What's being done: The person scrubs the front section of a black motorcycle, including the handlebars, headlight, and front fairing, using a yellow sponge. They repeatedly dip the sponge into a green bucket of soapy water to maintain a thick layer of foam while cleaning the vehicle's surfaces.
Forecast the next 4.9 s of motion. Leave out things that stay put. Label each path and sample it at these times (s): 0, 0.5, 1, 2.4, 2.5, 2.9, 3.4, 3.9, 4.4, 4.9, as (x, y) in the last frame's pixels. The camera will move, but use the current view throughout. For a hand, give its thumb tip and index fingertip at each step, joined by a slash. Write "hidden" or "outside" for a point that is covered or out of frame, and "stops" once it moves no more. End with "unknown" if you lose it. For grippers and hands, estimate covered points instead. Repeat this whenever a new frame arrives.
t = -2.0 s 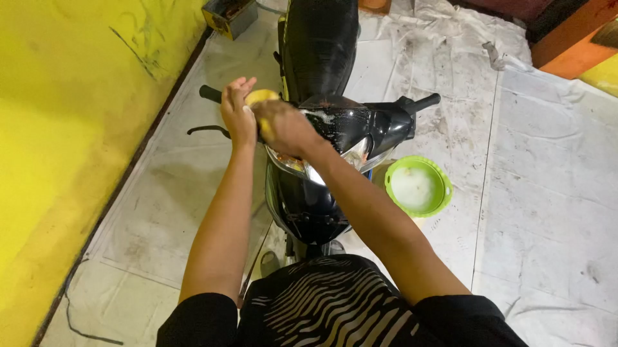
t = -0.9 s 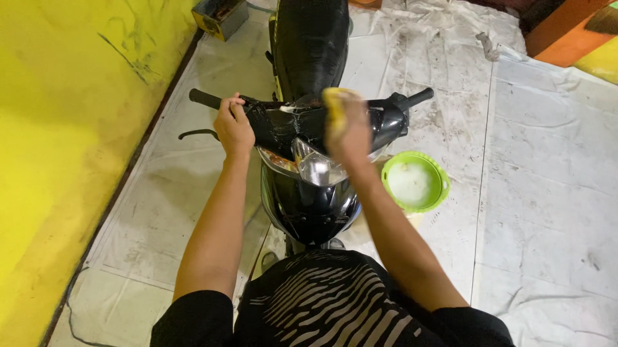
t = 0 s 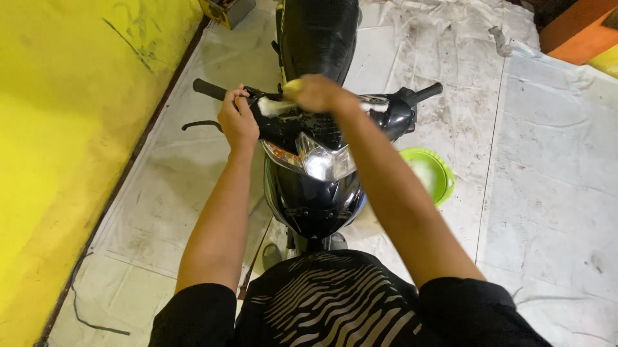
yellow sponge: (294, 89) (374, 91) (306, 133) (384, 91) (364, 95) (417, 99) (353, 169) (349, 153) (294, 146) (282, 162)
right hand: (289, 99)/(300, 106) (383, 113)/(376, 95) (308, 174)/(300, 151) (378, 103)/(387, 90) (361, 109)/(369, 95) (408, 115)/(418, 102) (341, 178)/(352, 170) (333, 169)/(343, 155) (286, 172)/(288, 149) (294, 186)/(287, 172)

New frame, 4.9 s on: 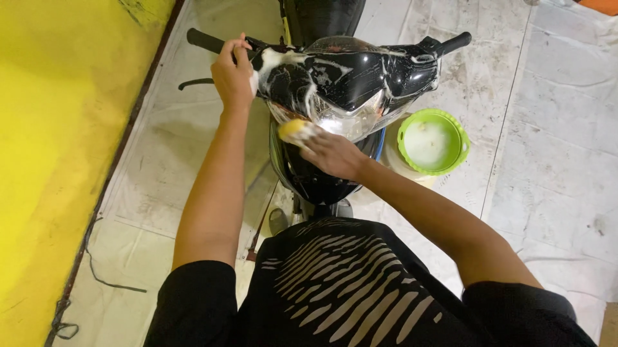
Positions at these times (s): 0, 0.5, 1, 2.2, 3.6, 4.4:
yellow sponge: (295, 131) (284, 121) (306, 110) (333, 106) (348, 144) (414, 117)
right hand: (308, 158)/(300, 142) (294, 152)/(284, 131) (314, 122)/(314, 105) (333, 124)/(336, 113) (350, 160)/(352, 150) (413, 124)/(416, 110)

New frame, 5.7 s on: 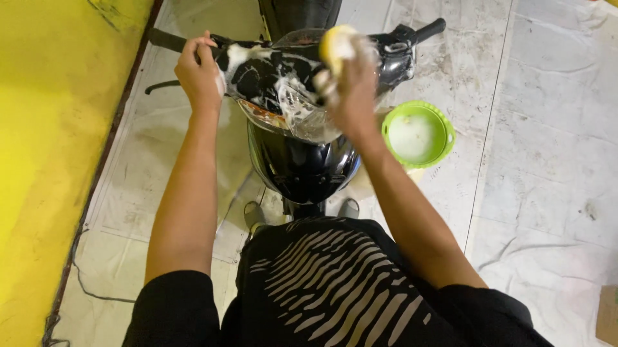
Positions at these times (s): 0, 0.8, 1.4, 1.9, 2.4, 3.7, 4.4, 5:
yellow sponge: (338, 50) (250, 98) (283, 136) (363, 119) (299, 121) (320, 130) (379, 110) (286, 165)
left hand: (206, 46)/(215, 49) (194, 48)/(210, 50) (196, 44)/(211, 47) (199, 45)/(213, 48) (201, 42)/(215, 46) (192, 43)/(211, 45) stops
right hand: (330, 77)/(347, 42) (254, 126)/(247, 109) (293, 156)/(278, 145) (359, 133)/(364, 130) (300, 142)/(301, 130) (323, 143)/(322, 142) (377, 109)/(387, 95) (307, 150)/(302, 147)

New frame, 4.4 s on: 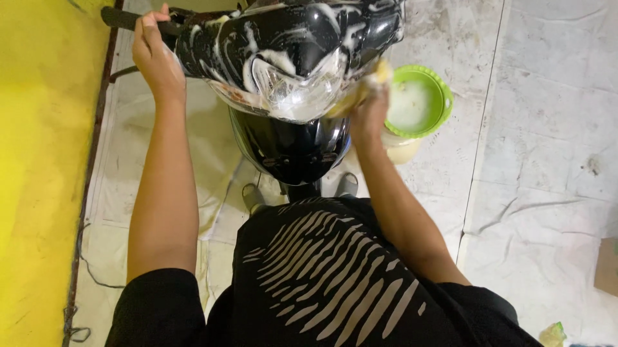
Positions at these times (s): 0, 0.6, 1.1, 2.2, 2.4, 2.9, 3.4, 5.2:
yellow sponge: (367, 85) (270, 151) (218, 136) (309, 43) (324, 24) (256, 38) (285, 110) (402, 127)
left hand: (149, 23)/(170, 25) (144, 25)/(168, 26) (145, 29)/(167, 28) (140, 29)/(160, 26) (139, 30)/(159, 25) (130, 29)/(155, 26) (133, 28)/(157, 27) (146, 37)/(168, 36)
right hand: (364, 84)/(375, 66) (291, 134)/(287, 130) (241, 121)/(239, 119) (296, 97)/(300, 52) (312, 49)/(313, 10) (239, 55)/(250, 51) (282, 119)/(282, 109) (407, 135)/(407, 126)

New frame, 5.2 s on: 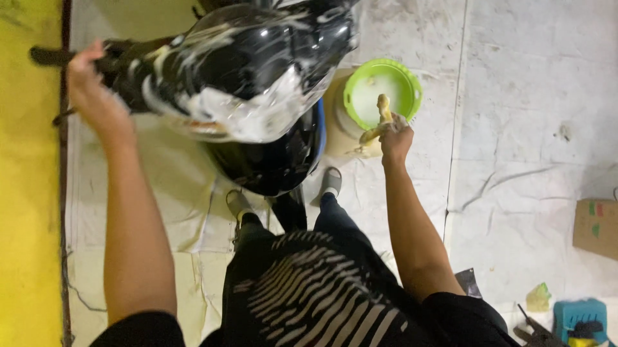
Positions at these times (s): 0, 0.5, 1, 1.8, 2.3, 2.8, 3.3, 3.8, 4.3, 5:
yellow sponge: (382, 118) (373, 128) (375, 117) (420, 95) (270, 58) (221, 33) (198, 48) (164, 63) (235, 120) (277, 111)
right hand: (389, 126)/(388, 116) (369, 141)/(376, 131) (376, 121)/(378, 121) (449, 82)/(416, 84) (268, 106)/(286, 91) (205, 30)/(226, 49) (183, 51)/(204, 57) (159, 78)/(180, 61) (264, 147)/(256, 142) (273, 142)/(272, 128)

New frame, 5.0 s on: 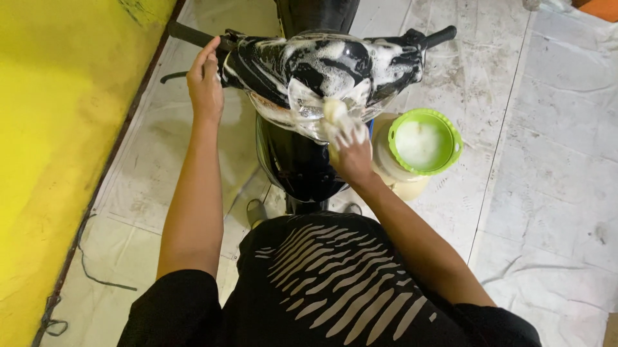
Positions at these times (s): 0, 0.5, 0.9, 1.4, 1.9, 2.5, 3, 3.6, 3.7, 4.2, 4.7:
yellow sponge: (338, 120) (295, 139) (362, 142) (370, 135) (391, 50) (379, 47) (266, 49) (341, 121) (367, 106) (414, 155) (400, 177)
left hand: (214, 59)/(217, 40) (222, 63)/(220, 40) (228, 63)/(225, 39) (223, 60)/(221, 38) (233, 63)/(221, 41) (220, 67)/(221, 51) (201, 64)/(219, 50) (196, 63)/(217, 46) (199, 64)/(217, 47) (290, 144)/(286, 137) (382, 193)/(382, 186)
right hand: (327, 145)/(329, 135) (296, 153)/(287, 141) (367, 134)/(368, 138) (373, 139)/(383, 123) (384, 74)/(386, 74) (373, 47)/(377, 64) (261, 75)/(268, 67) (341, 130)/(341, 127) (360, 124)/(362, 117) (415, 151)/(420, 146) (389, 191)/(399, 179)

